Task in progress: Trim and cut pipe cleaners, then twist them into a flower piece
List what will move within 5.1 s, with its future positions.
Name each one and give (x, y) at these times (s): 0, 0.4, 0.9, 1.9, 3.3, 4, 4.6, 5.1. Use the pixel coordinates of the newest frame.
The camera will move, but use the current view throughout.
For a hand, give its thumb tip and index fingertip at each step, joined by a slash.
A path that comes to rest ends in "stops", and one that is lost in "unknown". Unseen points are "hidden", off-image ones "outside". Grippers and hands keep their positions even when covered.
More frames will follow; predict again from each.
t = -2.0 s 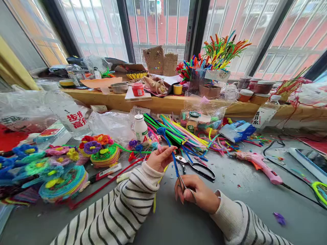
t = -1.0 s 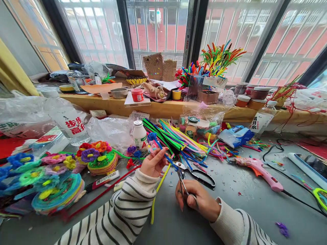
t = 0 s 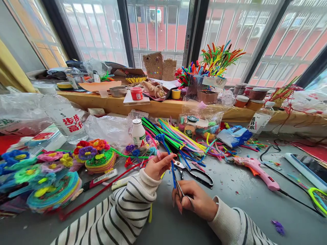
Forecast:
left hand: (174, 157)/(174, 156) (170, 154)/(168, 152) (174, 156)/(173, 156) (167, 150)/(169, 151) (170, 154)/(172, 156) (170, 155)/(171, 156) (170, 153)/(168, 155) (166, 152)/(166, 153)
right hand: (184, 202)/(182, 215) (176, 198)/(185, 210) (185, 203)/(178, 212) (174, 197)/(184, 209) (180, 202)/(176, 211) (176, 199)/(179, 207) (176, 194)/(178, 209) (174, 196)/(183, 207)

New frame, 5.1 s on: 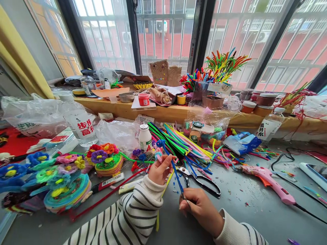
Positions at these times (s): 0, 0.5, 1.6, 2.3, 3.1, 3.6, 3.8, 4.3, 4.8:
blue pipe cleaner flower with stem: (172, 163) (175, 167) (188, 160) (186, 169) (182, 166) (184, 165) (184, 165) (187, 167) (188, 167)
small metal scissors: (183, 197) (183, 201) (190, 191) (193, 195) (189, 190) (189, 189) (188, 187) (190, 188) (191, 186)
left hand: (173, 157)/(172, 159) (177, 161)/(177, 165) (192, 177)/(185, 182) (190, 181)/(185, 187) (186, 175)/(183, 183) (184, 172)/(181, 179) (183, 172)/(180, 180) (188, 178)/(183, 186) (189, 179)/(181, 187)
right hand: (181, 203)/(190, 216) (189, 218)/(182, 219) (187, 196)/(188, 202) (199, 199)/(189, 213) (192, 196)/(191, 215) (195, 196)/(188, 216) (200, 197)/(182, 216) (197, 194)/(182, 214) (203, 189)/(184, 210)

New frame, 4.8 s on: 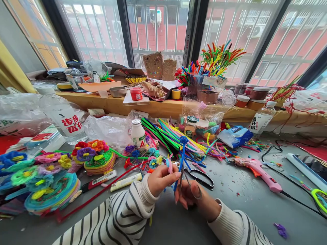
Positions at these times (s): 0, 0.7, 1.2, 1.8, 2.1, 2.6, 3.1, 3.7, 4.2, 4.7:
blue pipe cleaner flower with stem: (181, 162) (178, 158) (178, 162) (178, 162) (178, 161) (178, 163) (179, 164) (179, 164) (181, 167) (182, 169)
left hand: (182, 174)/(174, 182) (182, 171)/(176, 179) (177, 169)/(173, 180) (181, 173)/(174, 181) (182, 173)/(175, 180) (181, 169)/(176, 176) (183, 171)/(176, 178) (181, 171)/(174, 177) (184, 176)/(176, 180) (183, 178)/(176, 183)
right hand: (195, 183)/(177, 205) (187, 185)/(184, 203) (193, 184)/(175, 201) (186, 184)/(183, 202) (184, 184)/(184, 201) (184, 190)/(181, 205) (184, 189)/(181, 202) (190, 191)/(181, 202) (188, 191)/(182, 202) (188, 189)/(182, 196)

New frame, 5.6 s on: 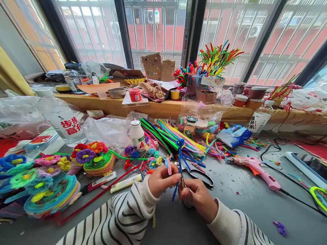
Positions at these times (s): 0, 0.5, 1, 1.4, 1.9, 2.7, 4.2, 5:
blue pipe cleaner flower with stem: (180, 168) (179, 170) (179, 171) (177, 171) (178, 176) (178, 176) (177, 177) (170, 159)
small metal scissors: (183, 184) (182, 185) (184, 185) (186, 177) (183, 185) (184, 186) (183, 185) (189, 180)
left hand: (183, 176)/(175, 181) (183, 172)/(176, 177) (183, 173)/(175, 180) (180, 172)/(173, 179) (182, 181)/(173, 184) (180, 181)/(171, 184) (182, 180)/(173, 187) (178, 166)/(179, 171)
right hand: (184, 190)/(182, 203) (181, 190)/(183, 202) (184, 191)/(185, 204) (194, 185)/(181, 200) (187, 193)/(180, 207) (188, 195)/(180, 207) (183, 191)/(181, 202) (182, 181)/(184, 190)

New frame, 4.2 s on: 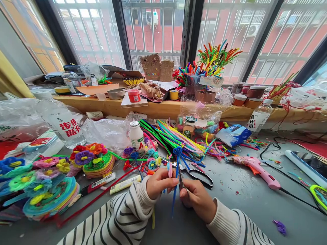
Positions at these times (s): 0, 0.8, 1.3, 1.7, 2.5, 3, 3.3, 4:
blue pipe cleaner flower with stem: (176, 177) (169, 160) (170, 160) (169, 162) (169, 163) (167, 161) (165, 163) (169, 164)
small metal scissors: (182, 185) (189, 180) (185, 178) (184, 182) (178, 196) (178, 195) (180, 197) (176, 194)
left hand: (181, 180)/(172, 187) (177, 166)/(178, 171) (174, 164)/(173, 167) (171, 161)/(166, 162) (172, 161)/(167, 162) (168, 159)/(164, 161) (166, 158)/(163, 160) (172, 163)/(168, 167)
right hand: (182, 191)/(181, 202) (182, 181)/(183, 190) (181, 182)/(178, 196) (187, 186)/(177, 202) (180, 206)/(176, 219) (179, 204)/(185, 219) (175, 202)/(185, 215) (181, 207)/(178, 221)

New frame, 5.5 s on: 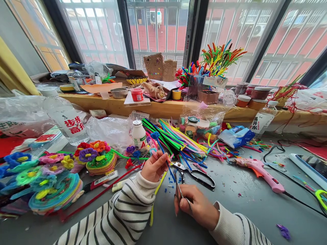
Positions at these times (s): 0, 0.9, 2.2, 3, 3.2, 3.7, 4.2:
small metal scissors: (179, 191) (177, 198) (176, 199) (178, 202) (177, 196) (176, 199) (178, 199)
left hand: (168, 155)/(164, 158) (165, 155)/(163, 155) (168, 153)/(164, 155) (163, 150)/(160, 152) (164, 150)/(161, 153) (169, 154)/(166, 157) (165, 152)/(161, 154)
right hand: (184, 202)/(179, 216) (183, 213)/(180, 223) (180, 215)/(185, 224) (174, 213)/(188, 221) (179, 210)/(182, 221) (178, 212)/(185, 223) (172, 208)/(184, 223)

